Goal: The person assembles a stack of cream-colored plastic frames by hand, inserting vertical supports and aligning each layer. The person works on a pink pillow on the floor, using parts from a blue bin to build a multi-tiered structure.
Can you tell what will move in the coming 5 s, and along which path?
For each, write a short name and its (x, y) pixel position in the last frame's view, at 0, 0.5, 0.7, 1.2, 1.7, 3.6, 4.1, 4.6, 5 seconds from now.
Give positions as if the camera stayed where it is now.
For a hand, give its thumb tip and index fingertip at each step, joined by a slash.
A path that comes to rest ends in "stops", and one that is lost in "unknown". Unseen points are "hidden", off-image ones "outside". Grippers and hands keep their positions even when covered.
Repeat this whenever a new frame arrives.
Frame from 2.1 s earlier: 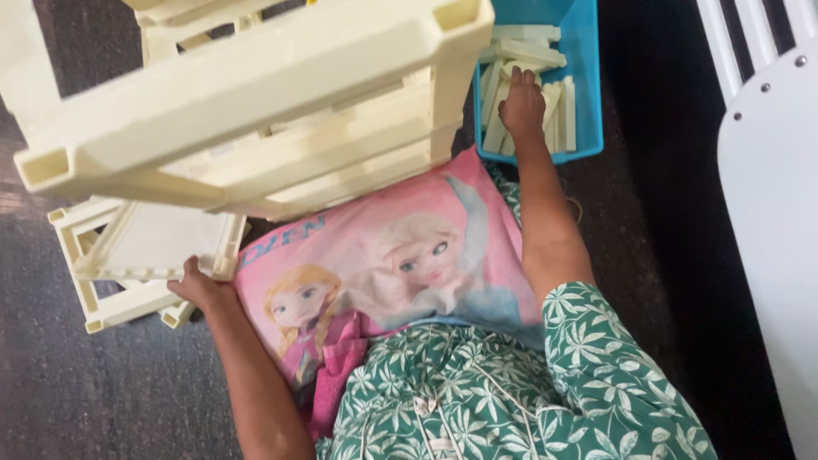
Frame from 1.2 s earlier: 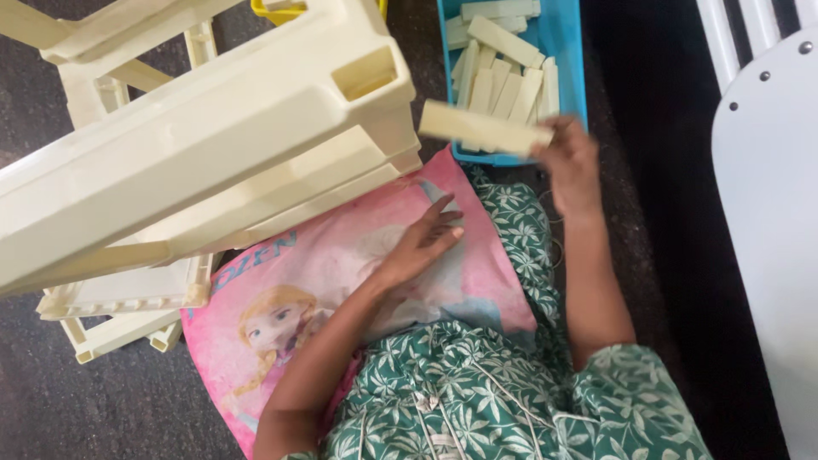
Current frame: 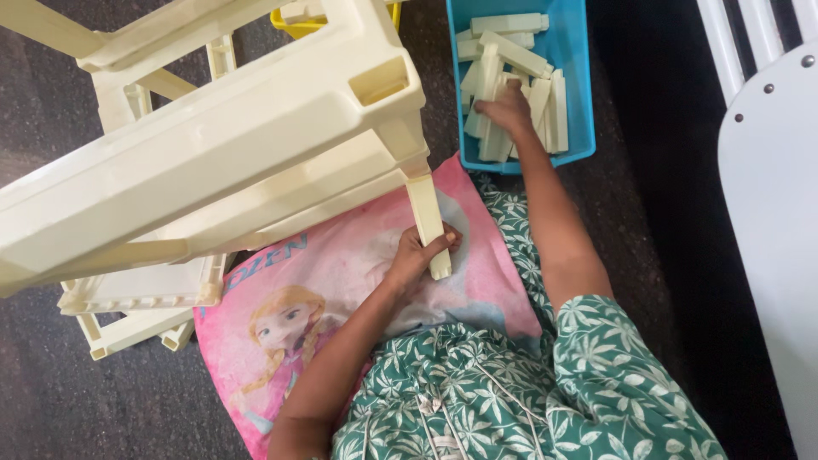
cream plastic support post: (428, 226) (450, 259) (437, 279) (246, 328) outside outside outside outside outside
cream plastic support post: (487, 84) (469, 271) (449, 293) (300, 331) outside outside outside outside hidden
cream plastic support post: hidden (486, 305) (493, 312) (512, 263) hidden hidden hidden outside hidden
left hand: (450, 237)/(453, 237) (429, 275)/(450, 239) (423, 296)/(434, 256) (307, 295)/(267, 271) outside outside outside outside outside
right hand: (475, 105)/(509, 80) (464, 282)/(454, 222) (453, 292)/(433, 242) (487, 277)/(461, 200) unknown

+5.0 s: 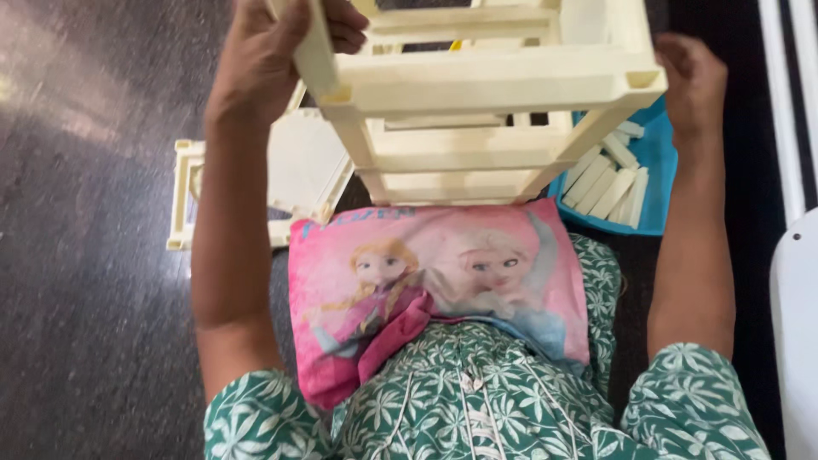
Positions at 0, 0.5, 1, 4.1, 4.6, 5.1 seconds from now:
cream plastic tray panel: (302, 164) (302, 164) (302, 164) (302, 164) (302, 164) (253, 172)
cream plastic support post: (311, 45) (263, 62) (195, 69) (366, 122) stops
cream plastic support post: (619, 151) (619, 151) (622, 151) hidden (600, 131) (600, 131)
left hand: outside (287, 65)/(306, 56) (274, 81)/(282, 59) (303, 113)/(306, 103) (267, 167)/(246, 166) (262, 200)/(257, 201)
right hand: (657, 58)/(660, 37) (614, 150)/(616, 139) (598, 175)/(602, 166) unknown

